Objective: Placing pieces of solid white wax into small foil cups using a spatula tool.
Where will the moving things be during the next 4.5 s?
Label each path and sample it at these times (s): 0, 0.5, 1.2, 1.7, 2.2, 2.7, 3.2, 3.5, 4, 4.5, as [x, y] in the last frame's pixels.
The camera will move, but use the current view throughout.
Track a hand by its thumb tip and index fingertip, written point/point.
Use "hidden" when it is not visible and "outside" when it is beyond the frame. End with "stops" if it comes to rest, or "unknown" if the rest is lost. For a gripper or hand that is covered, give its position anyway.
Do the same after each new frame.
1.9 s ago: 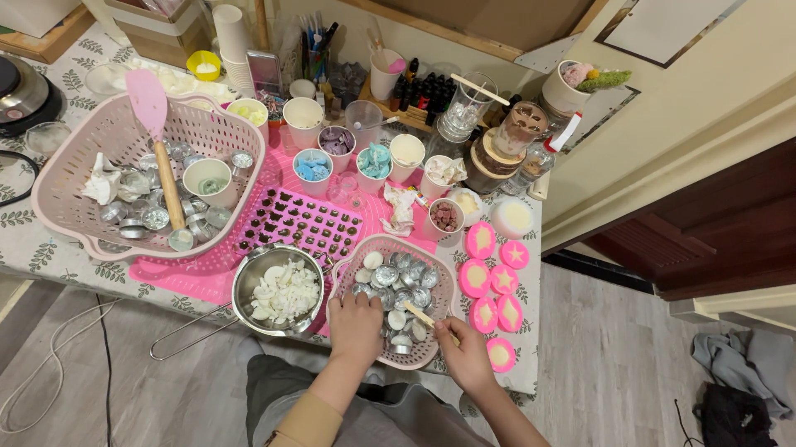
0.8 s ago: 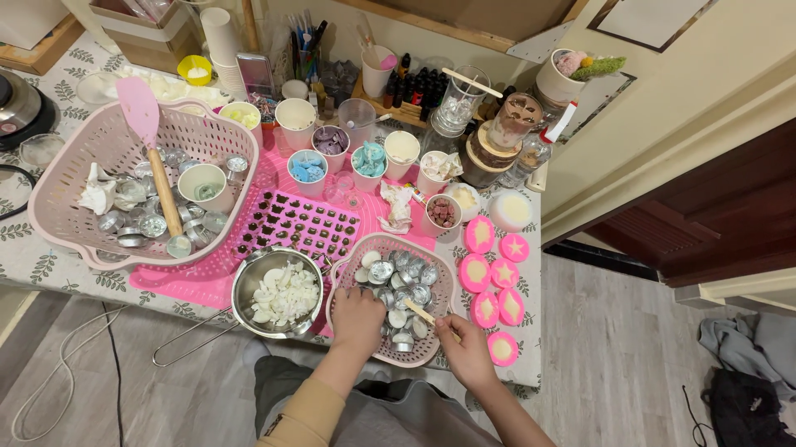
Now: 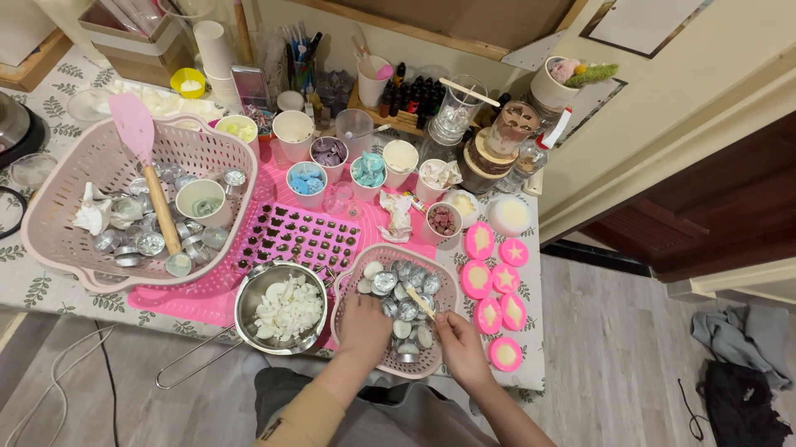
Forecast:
wooden craft stick: [423, 304] [410, 299] [300, 294] [290, 306] [289, 312] stops
left hand: [375, 329]/[374, 324] [381, 336]/[376, 313] [294, 316]/[276, 287] [284, 306]/[275, 290] [290, 304]/[275, 298] [282, 312]/[273, 299] [278, 309]/[269, 299] [278, 314]/[273, 299] [281, 315]/[273, 300] [284, 316]/[275, 302]
right hand: [440, 317]/[437, 336] [427, 308]/[419, 325] [308, 287]/[302, 299] [300, 305]/[309, 318] [301, 309]/[302, 328] [298, 316]/[298, 335] [296, 317]/[296, 336] [293, 318]/[296, 335] [295, 319]/[296, 334] [292, 318]/[294, 328]

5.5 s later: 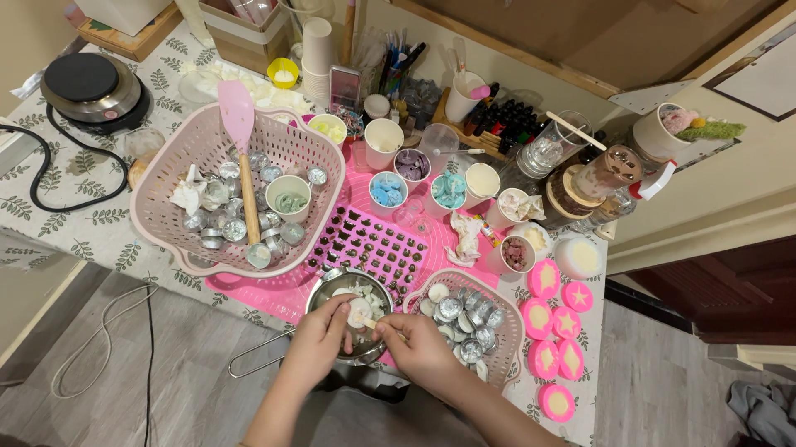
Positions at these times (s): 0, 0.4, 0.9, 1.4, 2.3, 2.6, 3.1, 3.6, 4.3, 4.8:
wooden craft stick: [374, 325] [375, 328] [374, 333] [369, 321] [370, 336] [370, 337] [369, 342] [374, 339] [373, 337] [369, 332]
small foil cup with wax: [357, 314] [356, 317] [354, 324] [340, 303] [348, 325] [352, 327] [354, 330] [358, 328] [361, 327] [356, 319]
left hand: [348, 308]/[359, 301] [345, 309]/[364, 305] [341, 313]/[364, 314] [329, 303]/[340, 291] [359, 342]/[348, 306] [366, 345]/[367, 323] [374, 343]/[369, 323] [353, 343]/[368, 321] [356, 341]/[376, 310] [359, 341]/[366, 314]
right hand: [381, 329]/[377, 341] [380, 334]/[376, 339] [379, 341]/[374, 343] [380, 328]/[381, 324] [375, 336]/[378, 340] [377, 337]/[377, 344] stops

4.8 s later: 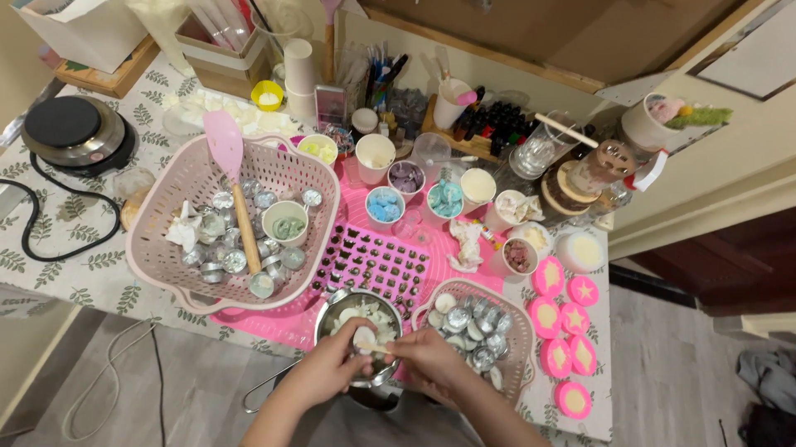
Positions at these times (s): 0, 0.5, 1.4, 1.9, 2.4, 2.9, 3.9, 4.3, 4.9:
wooden craft stick: [377, 350] [373, 359] [374, 355] [376, 352] [374, 357] [366, 363] [376, 346] [392, 339] [401, 337]
small foil cup with wax: [363, 339] [357, 347] [362, 340] [361, 341] [361, 345] [357, 348] [347, 335] stops
left hand: [368, 362]/[373, 333] [368, 366]/[372, 343] [370, 348]/[366, 327] [356, 317]/[371, 340] [362, 320]/[370, 343] [360, 328]/[367, 344] [340, 318]/[359, 329] [339, 318]/[363, 325] [351, 349]/[347, 321]
right hand: [389, 348]/[390, 366] [382, 359]/[386, 362] [385, 358]/[378, 372] [388, 356]/[387, 356] [385, 360]/[383, 371] [373, 367]/[372, 366] [388, 354]/[380, 369] [403, 347]/[393, 359] [412, 350]/[402, 359]

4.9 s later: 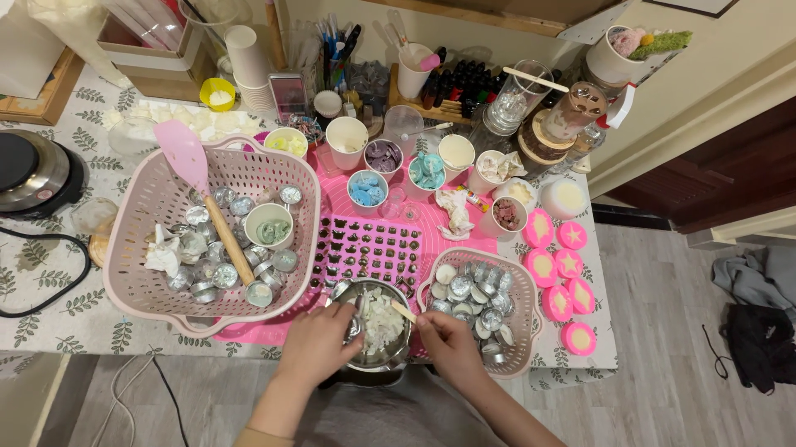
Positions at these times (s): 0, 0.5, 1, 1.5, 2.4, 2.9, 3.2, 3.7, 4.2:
wooden craft stick: [407, 313] [423, 313] [479, 318] [517, 333] [459, 315] [403, 331] [396, 341] [396, 336] [396, 334]
small foil cup with wax: [353, 329] [360, 335] [409, 336] hidden hidden hidden hidden hidden hidden
small foil cup with wax: hidden hidden hidden hidden [451, 327] [369, 336] [369, 337] [373, 334] [373, 332]
left hand: [360, 336]/[350, 310] [364, 351]/[369, 316] [430, 349]/[431, 314] [466, 351]/[474, 322] [457, 346]/[451, 309] [392, 341]/[381, 325] stops
right hand: [420, 323]/[412, 334] [436, 322]/[428, 334] [492, 331]/[484, 339] [530, 343]/[519, 350] [474, 324]/[460, 331] [418, 336]/[417, 347] [410, 345]/[415, 350] [409, 337]/[414, 340] [404, 334]/[411, 339]

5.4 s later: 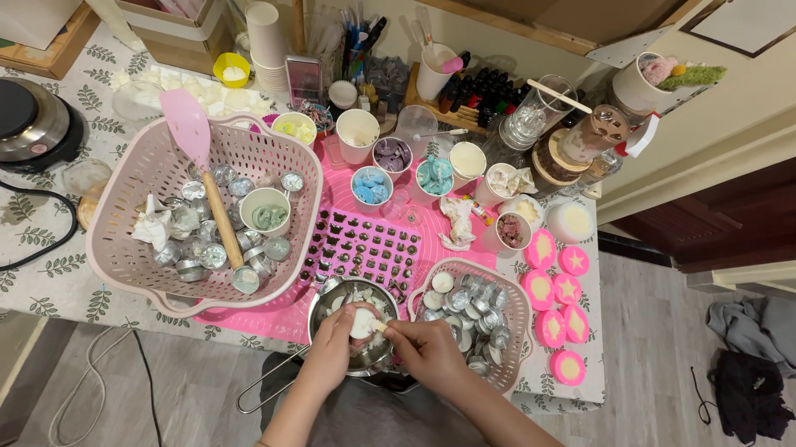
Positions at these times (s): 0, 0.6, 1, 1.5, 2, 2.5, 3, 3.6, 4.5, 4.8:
wooden craft stick: [382, 327] [382, 333] [383, 341] [382, 337] [381, 334] [377, 329] [387, 330] [382, 338] [422, 343] [477, 329]
small foil cup with wax: [362, 324] [363, 332] [360, 343] [351, 331] [353, 325] [353, 322] [358, 333] [358, 341] [355, 327] [432, 333]
left hand: [348, 306]/[373, 315] [356, 313]/[371, 332] [356, 328]/[373, 341] [344, 316]/[366, 319] [347, 318]/[362, 301] [351, 331]/[356, 298] [368, 345]/[368, 300] [367, 364]/[372, 325] [351, 345]/[361, 310] [446, 351]/[443, 316]
right hand: [388, 331]/[388, 336] [393, 346]/[390, 327] [393, 350]/[390, 336] [398, 346]/[395, 336] [388, 337]/[388, 338] [388, 335]/[387, 334] [393, 333]/[385, 330] [397, 346]/[391, 340] [433, 353]/[433, 346] [487, 346]/[483, 351]

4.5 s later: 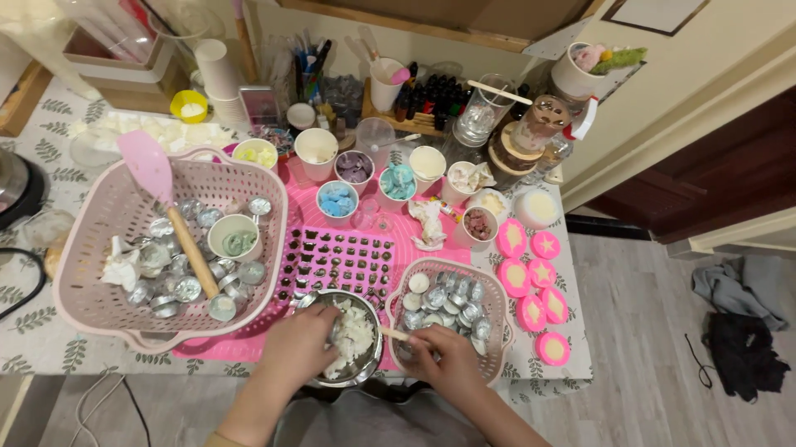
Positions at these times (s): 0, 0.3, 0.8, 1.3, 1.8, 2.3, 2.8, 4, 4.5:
wooden craft stick: [399, 335] [454, 315] [482, 328] [489, 331] [453, 326] [375, 324] [358, 346] [367, 356] [365, 354]
small foil cup with wax: [333, 330] [407, 324] hidden hidden hidden hidden hidden hidden hidden
small foil cup with wax: hidden hidden hidden hidden [437, 326] [345, 344] [324, 350] [343, 357] [344, 356]
left hand: [332, 349]/[337, 314] [423, 339]/[416, 307] [438, 343]/[430, 320] [436, 341]/[428, 320] [440, 346]/[435, 311] [369, 351]/[349, 326] [353, 354]/[335, 335] [354, 362]/[352, 347] [356, 363]/[352, 348]
right hand: [411, 343]/[411, 336] [464, 330]/[462, 335] [496, 341]/[491, 348] [502, 342]/[495, 352] [468, 336]/[454, 334] [398, 329]/[389, 340] [373, 353]/[376, 360] [377, 356]/[382, 367] [377, 357]/[381, 369]

